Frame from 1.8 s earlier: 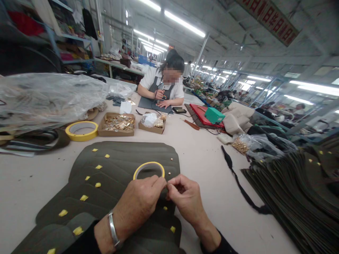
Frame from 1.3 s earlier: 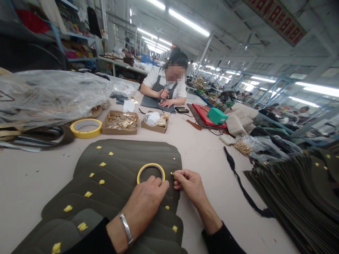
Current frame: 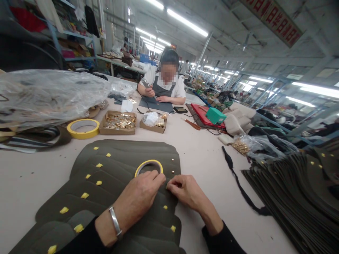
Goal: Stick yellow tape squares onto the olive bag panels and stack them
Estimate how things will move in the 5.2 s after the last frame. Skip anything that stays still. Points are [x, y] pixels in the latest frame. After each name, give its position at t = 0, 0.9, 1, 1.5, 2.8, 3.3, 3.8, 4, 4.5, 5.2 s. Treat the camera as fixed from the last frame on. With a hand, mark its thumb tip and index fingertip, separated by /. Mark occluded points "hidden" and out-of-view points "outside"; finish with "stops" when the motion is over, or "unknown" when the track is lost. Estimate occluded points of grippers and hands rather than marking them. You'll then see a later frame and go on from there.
yellow tape square: hidden hidden hidden hidden hidden hidden [175, 171] [178, 187] hidden hidden
left hand: [157, 184]/[160, 189] [160, 184]/[163, 188] [160, 183]/[161, 190] [154, 183]/[158, 187] [160, 182]/[167, 177] [162, 184]/[169, 173] [163, 185]/[165, 189] [158, 184]/[160, 189] [161, 187]/[161, 191] [164, 188]/[164, 193]
right hand: [171, 185]/[167, 190] [171, 185]/[166, 188] [170, 184]/[167, 188] [175, 171]/[175, 175] [178, 170]/[175, 168] [170, 183]/[167, 186] [174, 175]/[175, 179] [178, 185]/[179, 190] [178, 192]/[176, 198] [178, 193]/[175, 197]

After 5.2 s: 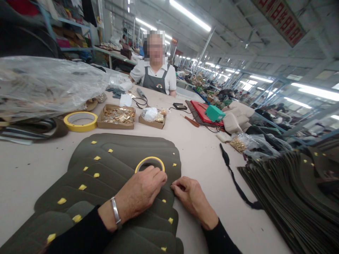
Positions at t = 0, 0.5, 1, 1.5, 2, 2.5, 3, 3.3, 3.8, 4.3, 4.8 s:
yellow tape square: hidden hidden hidden hidden hidden [173, 172] [173, 184] hidden hidden hidden hidden
left hand: [162, 182]/[162, 187] [161, 180]/[162, 185] [164, 180]/[169, 172] [165, 182]/[169, 170] [163, 181]/[163, 186] [161, 175]/[162, 177] [162, 178]/[162, 182] [162, 179]/[162, 183] [162, 181]/[163, 185] [162, 181]/[166, 184] [163, 181]/[170, 165]
right hand: [175, 187]/[172, 191] [181, 172]/[174, 165] [175, 176]/[170, 173] [171, 182]/[167, 184] [171, 180]/[168, 183] [174, 170]/[173, 172] [174, 184]/[175, 186] [175, 185]/[172, 188] [177, 188]/[171, 190] [173, 187]/[173, 197] [172, 181]/[166, 180]

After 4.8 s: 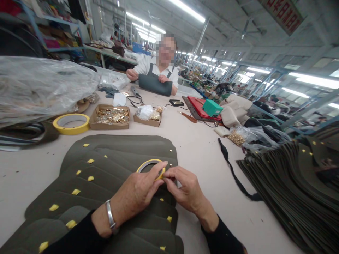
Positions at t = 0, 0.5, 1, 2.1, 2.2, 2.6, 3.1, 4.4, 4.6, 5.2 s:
thin yellow tape roll: [151, 170] [147, 170] [148, 165] [146, 164] [148, 162] [147, 165] [150, 166] [142, 160] stops
yellow tape square: hidden hidden [170, 165] hidden hidden hidden hidden [168, 186] [168, 186] hidden
left hand: [160, 180]/[166, 163] [157, 179]/[159, 185] [154, 179]/[158, 182] [157, 174]/[158, 178] [157, 173]/[159, 177] [158, 173]/[165, 158] [157, 176]/[163, 169] [154, 170]/[156, 171] [154, 170]/[156, 171] [156, 169]/[157, 172]
right hand: [169, 179]/[163, 179] [169, 180]/[165, 183] [172, 165]/[172, 169] [171, 165]/[169, 167] [170, 169]/[168, 172] [167, 172]/[162, 167] [168, 175]/[162, 179] [175, 174]/[172, 177] [174, 173]/[173, 164] [173, 174]/[170, 176]

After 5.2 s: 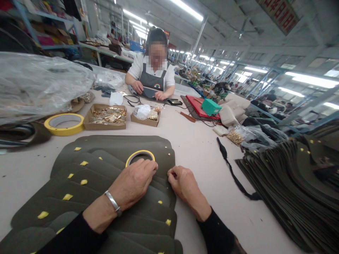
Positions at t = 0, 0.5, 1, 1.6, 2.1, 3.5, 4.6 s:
thin yellow tape roll: [140, 162] [140, 161] [140, 160] [146, 167] [145, 167] [142, 163] [142, 165]
left hand: [154, 171]/[155, 174] [153, 170]/[154, 173] [153, 170]/[155, 172] [154, 176]/[162, 159] [155, 177]/[159, 177] [151, 173]/[152, 176] [154, 173]/[159, 159]
right hand: [171, 175]/[169, 177] [176, 173]/[172, 169] [172, 176]/[166, 173] [165, 175]/[159, 170] [167, 176]/[161, 178] [170, 164]/[167, 166] [161, 172]/[156, 171]

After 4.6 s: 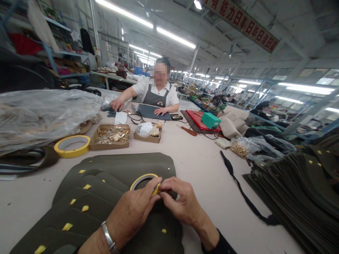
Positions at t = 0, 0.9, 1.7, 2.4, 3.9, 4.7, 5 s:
thin yellow tape roll: [145, 186] [149, 184] [143, 180] [142, 179] [146, 186] [145, 180] [145, 181]
left hand: [157, 195]/[162, 179] [160, 195]/[160, 199] [154, 190]/[158, 190] [154, 191]/[157, 190] [157, 195]/[160, 197] [154, 194]/[157, 197] [152, 193]/[156, 196]
right hand: [164, 193]/[159, 192] [172, 181]/[172, 183] [172, 194]/[172, 197] [174, 194]/[170, 197] [168, 194]/[162, 198] [170, 179]/[169, 183] [171, 177]/[173, 170]

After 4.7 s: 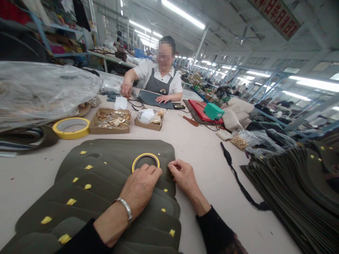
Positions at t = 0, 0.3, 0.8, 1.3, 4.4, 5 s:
thin yellow tape roll: [146, 165] [145, 165] [147, 165] [146, 166] outside outside
bunch of olive bag panels: [98, 201] [98, 201] [98, 201] [98, 201] outside hidden
right hand: [170, 165]/[168, 169] [171, 164]/[173, 157] [170, 167]/[167, 170] [170, 165]/[168, 166] outside unknown

